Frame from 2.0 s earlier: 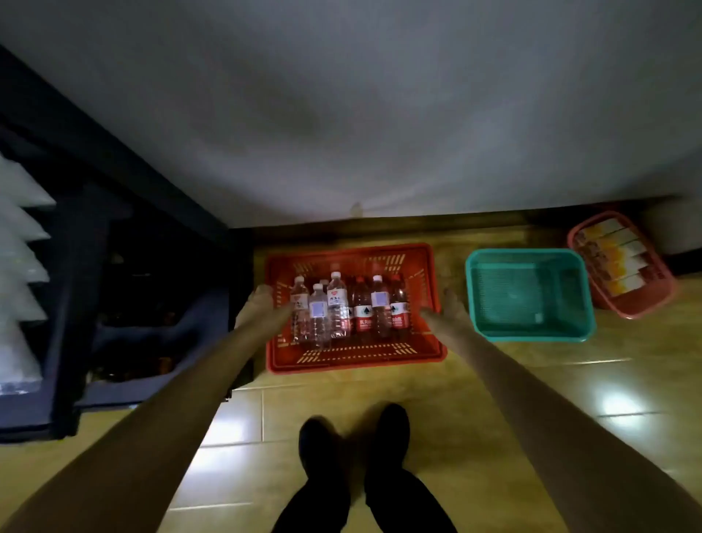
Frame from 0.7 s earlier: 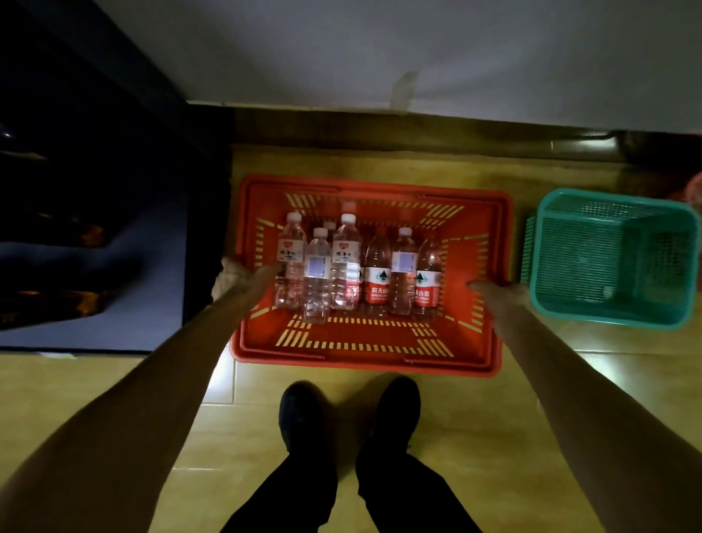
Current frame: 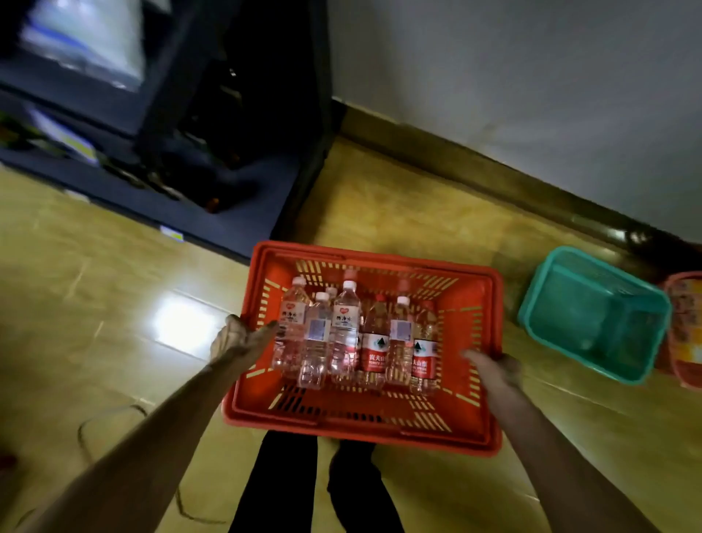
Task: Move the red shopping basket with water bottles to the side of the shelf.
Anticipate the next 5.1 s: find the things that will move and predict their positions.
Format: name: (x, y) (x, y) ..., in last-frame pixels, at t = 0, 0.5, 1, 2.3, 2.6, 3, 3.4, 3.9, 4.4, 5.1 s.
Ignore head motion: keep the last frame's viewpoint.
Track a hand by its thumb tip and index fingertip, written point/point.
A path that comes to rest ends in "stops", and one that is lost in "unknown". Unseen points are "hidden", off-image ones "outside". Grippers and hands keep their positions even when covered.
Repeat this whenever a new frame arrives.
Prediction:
red shopping basket: (315, 317) (210, 386) (16, 401) outside outside outside outside outside outside outside
white-capped water bottle: (296, 310) (186, 386) outside outside outside outside outside outside outside outside
white-capped water bottle: (272, 322) (158, 411) outside outside outside outside outside outside outside outside
white-capped water bottle: (249, 311) (131, 402) outside outside outside outside outside outside outside outside
red-capped water bottle: (329, 316) (243, 374) (83, 386) outside outside outside outside outside outside outside

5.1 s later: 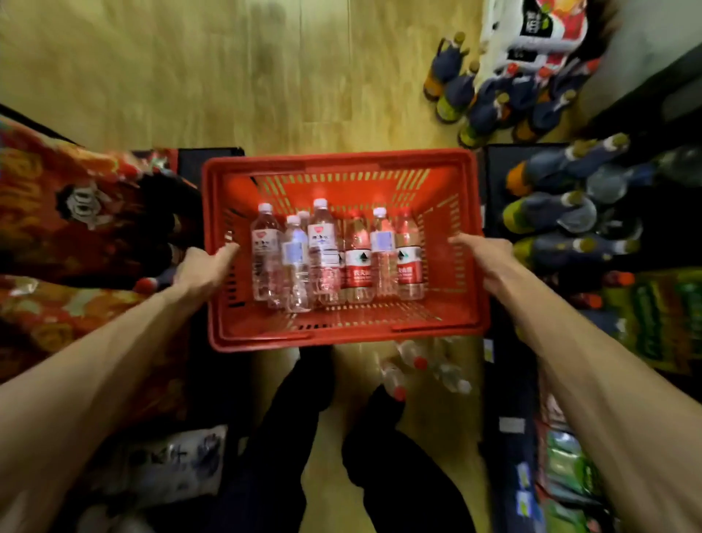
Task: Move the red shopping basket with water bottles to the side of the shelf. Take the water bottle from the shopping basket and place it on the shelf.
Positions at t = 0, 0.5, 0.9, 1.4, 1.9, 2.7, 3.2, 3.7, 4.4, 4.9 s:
red shopping basket: (344, 249) (353, 226) (352, 235) stops
white-capped water bottle: (324, 249) (335, 225) (338, 231) (339, 229) (339, 229) (340, 225) (350, 229) (327, 225) (287, 229) (295, 229)
white-capped water bottle: (296, 264) (312, 233) (317, 239) (318, 235) (318, 235) (318, 235) (318, 235) (318, 235) (310, 241) (335, 242)
white-capped water bottle: (267, 252) (290, 225) (296, 230) stops
left hand: (237, 236)/(214, 259) (274, 204)/(255, 230) (280, 217)/(259, 237) (328, 255)/(304, 230) (347, 254)/(330, 238) (349, 251)/(325, 234) (361, 259)/(336, 240) (341, 258)/(323, 246) (301, 262)/(285, 247) (310, 267)/(294, 249)
right hand: (444, 245)/(451, 247) (423, 233)/(436, 239) (415, 239)/(441, 245) (378, 258)/(404, 242) (362, 249)/(383, 245) (366, 257)/(388, 245) (378, 257)/(387, 249) (369, 260)/(376, 252) (299, 260)/(318, 260) (329, 263)/(348, 262)

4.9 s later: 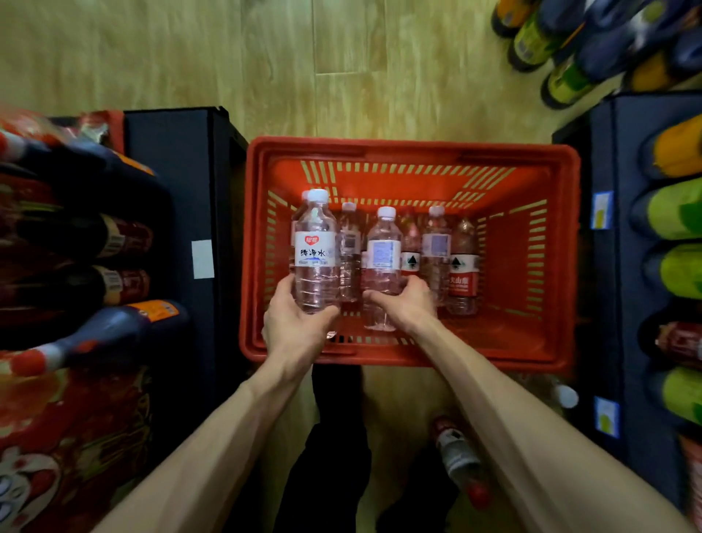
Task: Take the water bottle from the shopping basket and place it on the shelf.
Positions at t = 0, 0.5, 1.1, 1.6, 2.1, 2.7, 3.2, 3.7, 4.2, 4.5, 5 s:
white-capped water bottle: (317, 253) (376, 244) hidden hidden hidden hidden hidden hidden hidden hidden hidden
white-capped water bottle: (383, 267) (521, 222) hidden hidden hidden hidden hidden hidden hidden hidden hidden
left hand: (339, 308)/(311, 275) (429, 351)/(389, 283) unknown
right hand: (364, 292)/(392, 286) (454, 273)/(504, 241) unknown

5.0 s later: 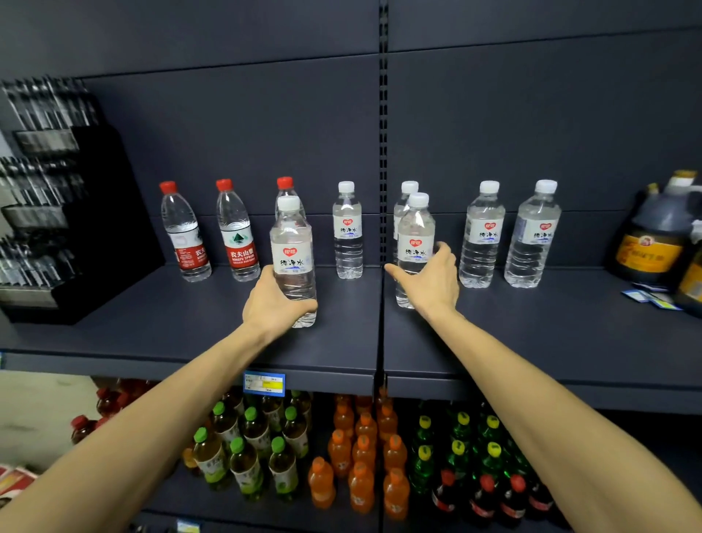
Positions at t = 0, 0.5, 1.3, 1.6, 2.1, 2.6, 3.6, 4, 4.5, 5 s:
white-capped water bottle: (293, 262) (256, 268) (314, 255) (339, 253) (335, 256) (335, 256) hidden hidden hidden hidden
left hand: (318, 306)/(290, 277) (272, 315)/(251, 281) (223, 291)/(209, 279) (219, 301)/(208, 290) (190, 310)/(175, 295) (42, 388)/(55, 400) outside outside outside outside
right hand: (390, 263)/(438, 249) (247, 280)/(274, 256) (298, 266)/(325, 245) (322, 262)/(348, 242) (295, 233)/(323, 205) (85, 380)/(95, 356) outside outside outside outside

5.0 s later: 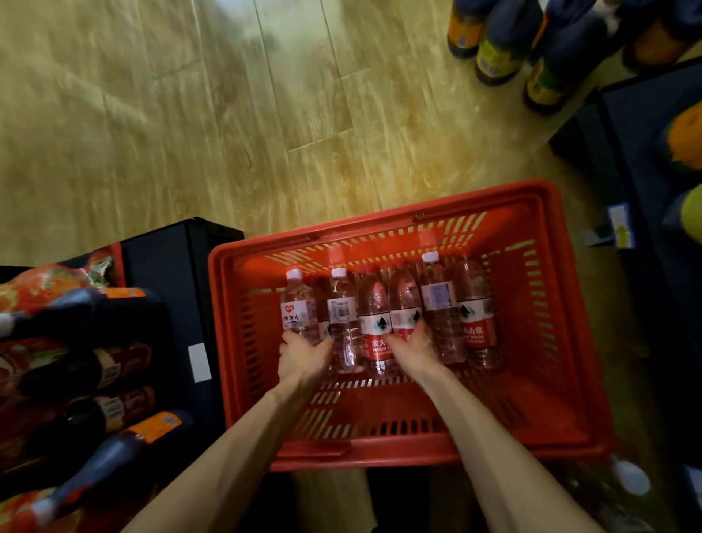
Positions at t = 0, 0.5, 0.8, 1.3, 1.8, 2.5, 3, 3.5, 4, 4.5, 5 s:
white-capped water bottle: (299, 315) (318, 319) (318, 323) (318, 325) (310, 330) (25, 451) hidden hidden hidden hidden hidden
red-capped water bottle: (406, 311) (405, 313) (406, 310) (405, 316) (403, 326) outside hidden hidden hidden hidden hidden
left hand: (332, 334)/(292, 341) (346, 334)/(306, 340) (347, 334)/(324, 334) (340, 341)/(320, 338) (340, 359)/(318, 353) unknown
right hand: (381, 328)/(418, 313) (374, 330)/(426, 316) (391, 332)/(428, 314) (393, 340)/(419, 325) (389, 356)/(419, 331) outside/(698, 490) unknown

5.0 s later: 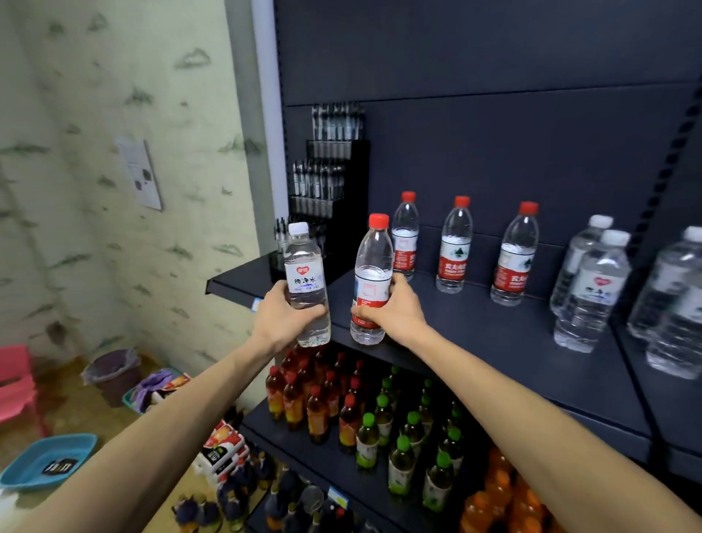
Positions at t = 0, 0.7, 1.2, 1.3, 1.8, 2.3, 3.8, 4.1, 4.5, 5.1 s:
white-capped water bottle: (307, 285) (329, 267) (313, 268) (314, 269) (323, 268) (382, 267) outside outside outside outside
red-capped water bottle: (372, 280) (401, 267) (392, 255) (392, 253) (393, 247) stops
left hand: (324, 311)/(302, 293) (345, 292)/(325, 275) (328, 289)/(307, 275) (328, 291)/(309, 276) (338, 292)/(318, 275) (401, 300)/(380, 277) (652, 332)/(648, 338) (675, 337)/(662, 343) (670, 340)/(658, 343) (570, 326)/(574, 319)
right hand: (349, 312)/(377, 285) (381, 296)/(402, 281) (382, 291)/(398, 277) (383, 287)/(399, 275) (394, 290)/(409, 277) (450, 307)/(457, 299) outside outside outside outside

